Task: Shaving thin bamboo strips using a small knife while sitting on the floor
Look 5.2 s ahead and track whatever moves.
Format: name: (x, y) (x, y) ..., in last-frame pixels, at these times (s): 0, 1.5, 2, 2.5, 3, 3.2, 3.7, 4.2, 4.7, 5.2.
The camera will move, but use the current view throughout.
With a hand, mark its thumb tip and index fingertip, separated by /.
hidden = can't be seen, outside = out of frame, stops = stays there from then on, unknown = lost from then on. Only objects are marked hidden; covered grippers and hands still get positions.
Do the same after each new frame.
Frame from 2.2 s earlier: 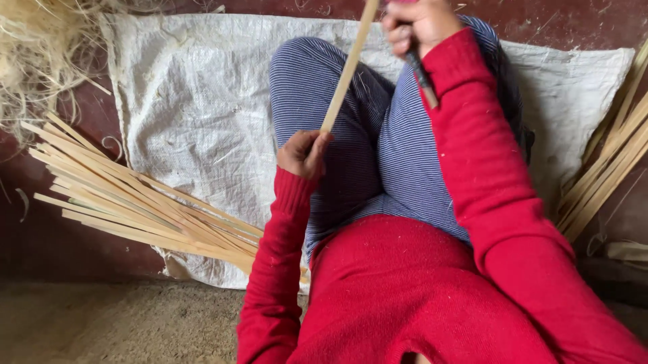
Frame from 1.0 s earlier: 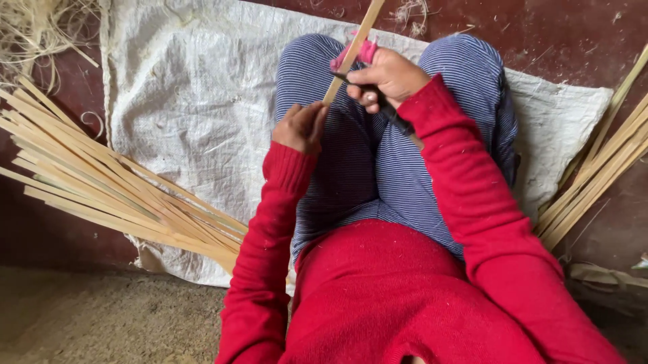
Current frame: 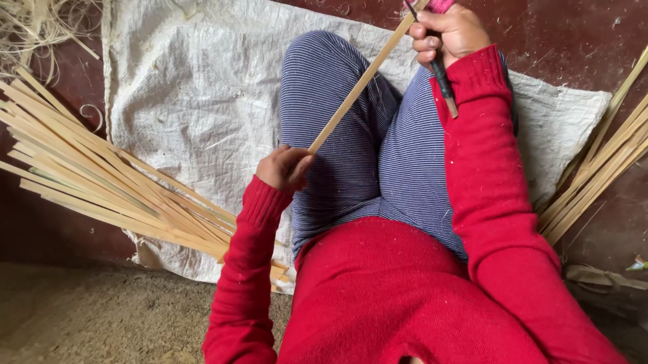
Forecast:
small knife with dark handle: (435, 61) (404, 84) (412, 74) (428, 67) (429, 75) (427, 64) (424, 64) (422, 60) (415, 69) (392, 83)
thin flat bamboo strip: (349, 101) (344, 85) (336, 106) (125, 153) (294, 68) (317, 75) (335, 77) (387, 47) (347, 54) (361, 38)
left hand: (313, 157)/(313, 157) (335, 112)/(337, 116) (323, 144)/(323, 144) (148, 197)/(154, 192) (270, 81)/(259, 69) (291, 91)/(283, 84) (361, 106)/(352, 117) (365, 85)/(374, 75) (350, 44)/(368, 33) (353, 60)/(360, 68)
right hand: (412, 17)/(411, 11) (369, 47)/(363, 43) (376, 41)/(375, 38) outside/(420, 5) outside outside/(416, 8) (409, 4)/(414, 13) outside/(409, 6) (399, 23)/(393, 38) (367, 53)/(350, 34)

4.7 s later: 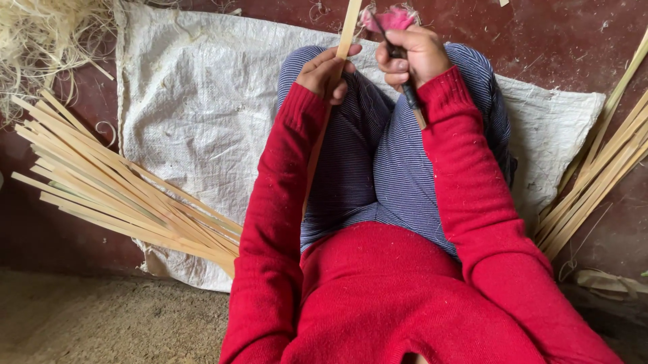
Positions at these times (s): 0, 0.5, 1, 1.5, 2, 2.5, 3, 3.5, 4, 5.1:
small knife with dark handle: (403, 77) (383, 91) (387, 91) (385, 92) (419, 67) (432, 60) (413, 102) (396, 79) (378, 104) (385, 97)
thin flat bamboo strip: (339, 66) (352, 50) (356, 52) (352, 60) (354, 87) (352, 108) (315, 97) (327, 89) (333, 80) (351, 54)
left hand: (341, 56)/(358, 46) (346, 71)/(353, 78) (351, 71)/(349, 83) (345, 78)/(344, 90) (331, 120)/(336, 114) (311, 155)/(318, 152) (319, 109)/(323, 94) (327, 89)/(347, 70) (338, 80)/(338, 82) (347, 76)/(345, 99)
right hand: (386, 35)/(381, 49) (357, 63)/(341, 47) (360, 64)/(348, 60) (357, 68)/(350, 77) (401, 29)/(398, 36) (440, 2)/(437, 14) (377, 37)/(407, 15) (374, 44)/(357, 30) (340, 76)/(328, 65) (353, 64)/(346, 67)

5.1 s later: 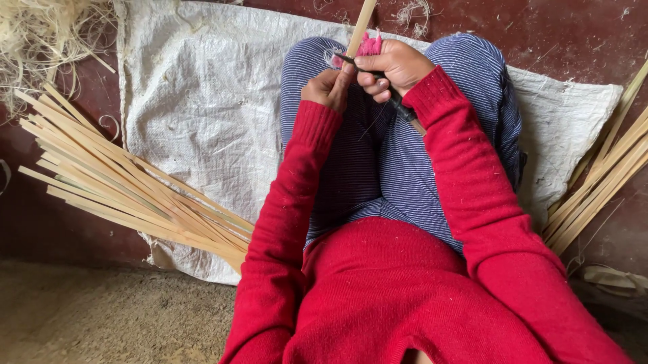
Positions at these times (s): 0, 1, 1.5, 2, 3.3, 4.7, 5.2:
small knife with dark handle: (389, 91) (386, 96) (424, 78) (430, 66) (473, 42) (444, 87) (480, 72)
thin flat bamboo strip: (353, 47) (356, 54) (359, 75) (363, 73) (309, 133) (376, 128) (390, 107)
left hand: (350, 70)/(348, 93) (351, 77)/(350, 96) (344, 107)/(340, 126) (341, 103)/(342, 114) (287, 181)/(291, 192) (353, 165)/(345, 165) (327, 150)/(314, 166)
right hand: (356, 57)/(349, 60) (349, 71)/(337, 73) (388, 27)/(380, 24) (407, 15)/(412, 17) outside (450, 26)/(458, 45) outside/(488, 15)

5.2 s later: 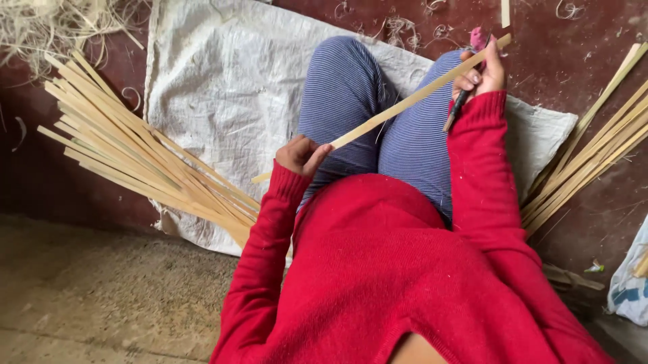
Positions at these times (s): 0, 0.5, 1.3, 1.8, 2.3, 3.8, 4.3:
small knife with dark handle: (463, 94) (463, 91) (461, 89) (463, 87) (464, 88) (464, 105) (474, 109)
thin flat bamboo strip: (385, 115) (388, 116) (407, 104) (338, 61) hidden hidden hidden
left hand: (328, 147)/(315, 159) (344, 138)/(326, 145) (367, 135)/(368, 138) (306, 130)/(305, 128) (319, 161)/(290, 141) (314, 27)/outside (458, 217)/(496, 205)
right hand: (496, 38)/(474, 48) (489, 36)/(467, 56) (493, 35)/(469, 54) (505, 37)/(471, 37) (506, 39)/(470, 37) (536, 89)/(500, 52) (542, 99)/(533, 80)

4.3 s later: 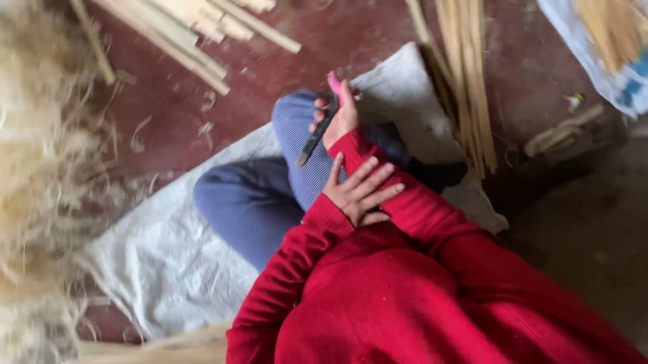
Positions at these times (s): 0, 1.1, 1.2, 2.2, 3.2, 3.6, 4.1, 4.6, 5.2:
small knife with dark handle: (320, 127) (475, 126) (469, 119) (484, 109) (501, 115) (498, 117) (502, 132) (492, 111) (467, 110)
bundle of bamboo strips: (464, 71) (462, 67) (462, 67) (488, 68) (475, 93) stops
narrow bamboo strip: hidden hidden hidden hidden (510, 74) (501, 82) (534, 81) (543, 131) (543, 131)
left hand: (386, 211)/(392, 182) (227, 175)/(209, 179) (227, 174)/(210, 179) (228, 171)/(212, 173) (220, 169)/(211, 174) (224, 172)/(212, 176) stops
right hand: (347, 77)/(330, 71) (461, 121)/(479, 119) (452, 116)/(481, 110) (473, 116)/(485, 112) (488, 116)/(494, 117) (488, 117)/(499, 118) (511, 107)/(511, 109) (483, 111)/(490, 106) (460, 128)/(470, 119)

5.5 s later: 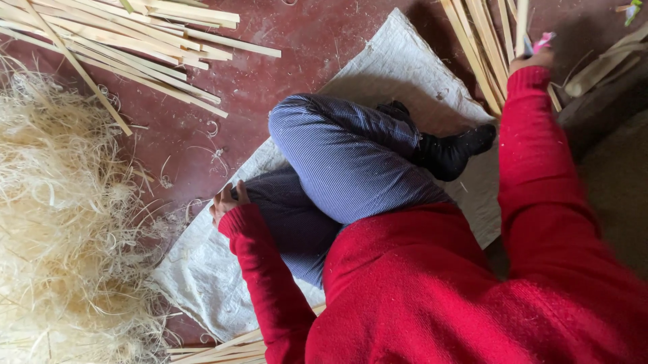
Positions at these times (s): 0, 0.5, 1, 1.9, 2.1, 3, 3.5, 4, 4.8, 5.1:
small knife with dark handle: (530, 49) (529, 53) (480, 71) (530, 50) (532, 53) (529, 54) (516, 55) (533, 52) (520, 62) (522, 60)
bundle of bamboo strips: (481, 51) (481, 51) (492, 47) (500, 59) (500, 62) (495, 66) stops
right hand: (521, 55)/(532, 49) (518, 63)/(531, 52) (472, 77)/(487, 76) (519, 56)/(531, 50) (517, 58)/(529, 48) (512, 60)/(516, 52) (505, 62)/(515, 55) (530, 54)/(537, 54) (509, 73)/(517, 62) (501, 71)/(509, 61)

